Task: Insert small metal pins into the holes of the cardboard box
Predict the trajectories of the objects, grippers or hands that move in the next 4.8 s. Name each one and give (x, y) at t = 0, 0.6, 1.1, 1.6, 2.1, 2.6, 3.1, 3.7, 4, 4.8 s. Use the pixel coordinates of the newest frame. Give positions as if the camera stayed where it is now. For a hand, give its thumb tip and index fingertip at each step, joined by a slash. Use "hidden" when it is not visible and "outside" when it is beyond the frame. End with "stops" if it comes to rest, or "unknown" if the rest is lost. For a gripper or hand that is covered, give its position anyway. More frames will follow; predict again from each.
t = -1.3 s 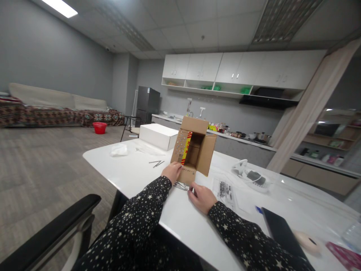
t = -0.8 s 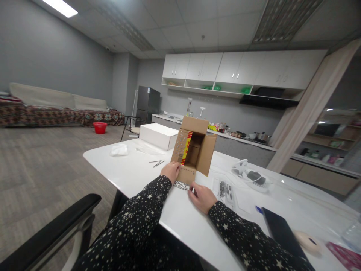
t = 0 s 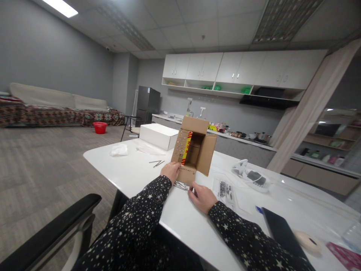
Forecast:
small metal pin: hidden hidden hidden hidden hidden hidden hidden hidden (186, 181) (184, 171)
left hand: (179, 168)/(181, 168) (178, 168)/(179, 166) (175, 169)/(175, 166) (180, 175)/(182, 172) (183, 185)/(184, 185) (184, 185)/(183, 183) (184, 185)/(182, 182) (183, 183)/(185, 179) (184, 181)/(185, 181) (184, 172)/(186, 173)

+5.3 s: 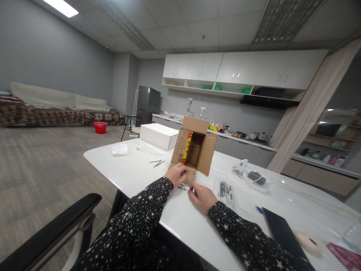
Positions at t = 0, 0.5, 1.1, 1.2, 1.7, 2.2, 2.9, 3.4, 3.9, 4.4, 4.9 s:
small metal pin: (186, 172) (186, 174) (186, 174) (186, 174) (186, 175) (185, 167) (184, 167) (182, 167) stops
left hand: (184, 175)/(188, 173) (185, 178)/(189, 177) (185, 176)/(189, 175) (185, 176)/(189, 176) (186, 179)/(187, 178) (186, 170)/(187, 171) (184, 170)/(185, 171) (182, 168)/(181, 169) stops

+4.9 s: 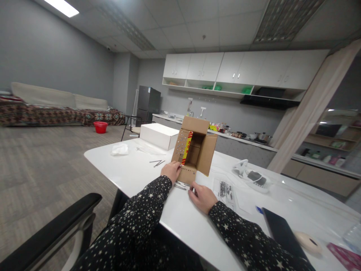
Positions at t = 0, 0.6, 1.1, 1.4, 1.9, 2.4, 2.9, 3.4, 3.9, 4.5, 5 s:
left hand: (181, 167)/(181, 167) (180, 168)/(182, 167) (186, 179)/(186, 180) (188, 183)/(186, 184) (186, 186)/(187, 185) (186, 186)/(186, 185) (187, 186)/(185, 185) (187, 186)/(185, 184) (186, 183)/(186, 182) (188, 187)/(186, 185) (187, 187)/(187, 186)

